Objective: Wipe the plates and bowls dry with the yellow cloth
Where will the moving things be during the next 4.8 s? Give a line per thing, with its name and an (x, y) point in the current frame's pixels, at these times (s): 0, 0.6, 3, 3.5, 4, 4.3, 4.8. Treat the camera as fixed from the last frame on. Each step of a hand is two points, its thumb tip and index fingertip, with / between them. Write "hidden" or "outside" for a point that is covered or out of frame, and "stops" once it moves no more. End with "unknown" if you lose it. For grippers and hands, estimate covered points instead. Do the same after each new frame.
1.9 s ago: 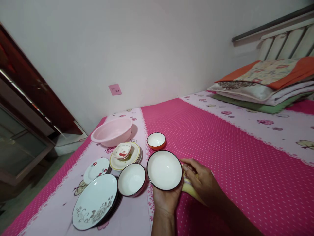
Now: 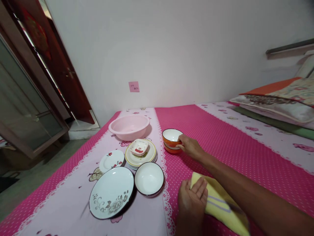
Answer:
yellow cloth: (218, 202) (218, 202) (218, 202) (218, 202) (218, 202) (207, 199) (209, 202)
red floral bowl with white inside: (149, 179) (149, 179) (195, 166) (193, 169) (187, 169) (169, 169) (169, 168)
right hand: (179, 145)/(179, 144) (178, 148)/(178, 148) (199, 177)/(193, 180) (199, 180)/(192, 184) (205, 180)/(197, 174) (216, 178)/(211, 181) (222, 183)/(213, 184)

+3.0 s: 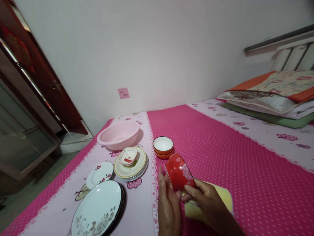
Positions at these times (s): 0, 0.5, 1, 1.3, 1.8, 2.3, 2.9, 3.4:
yellow cloth: (212, 201) (212, 201) (212, 201) (200, 204) (203, 207) (205, 194) (214, 227) (208, 200)
red floral bowl with white inside: (179, 173) (175, 177) (170, 177) (156, 177) (156, 177) (158, 183) (194, 194) (186, 193)
right hand: (183, 185)/(179, 188) (182, 189)/(178, 193) (190, 187)/(183, 180) (201, 183)/(198, 187) (209, 187)/(201, 188) (198, 201)/(192, 197) (199, 181)/(196, 181) (191, 206)/(188, 212)

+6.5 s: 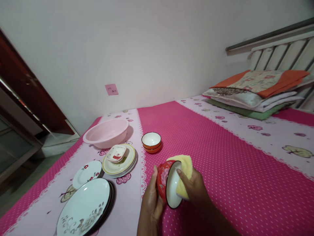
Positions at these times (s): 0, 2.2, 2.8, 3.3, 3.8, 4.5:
yellow cloth: (183, 172) (183, 171) (184, 170) (179, 189) (186, 190) (184, 180)
red floral bowl with white inside: (169, 184) (171, 179) (172, 177) (163, 175) (167, 171) (148, 170)
left hand: (159, 167)/(167, 167) (173, 177)/(160, 158) (177, 180)/(167, 160) (153, 169)/(148, 161) (147, 165)/(155, 158) (132, 170)/(140, 159)
right hand: (176, 167)/(176, 167) (175, 170)/(170, 161) (178, 171)/(173, 163) (169, 177)/(168, 175) (177, 174)/(175, 172) (186, 163)/(180, 169)

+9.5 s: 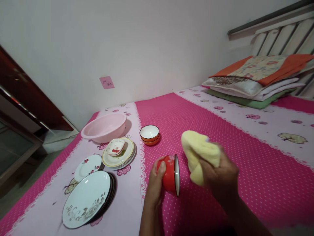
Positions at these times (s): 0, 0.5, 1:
yellow cloth: (199, 155) (180, 165) (183, 162)
red floral bowl with white inside: (169, 174) (168, 185) (173, 181)
left hand: (162, 161)/(167, 157) (173, 171)/(168, 157) (168, 172)/(167, 157)
right hand: (199, 154)/(200, 144) (181, 174)/(165, 158) (178, 162)/(173, 158)

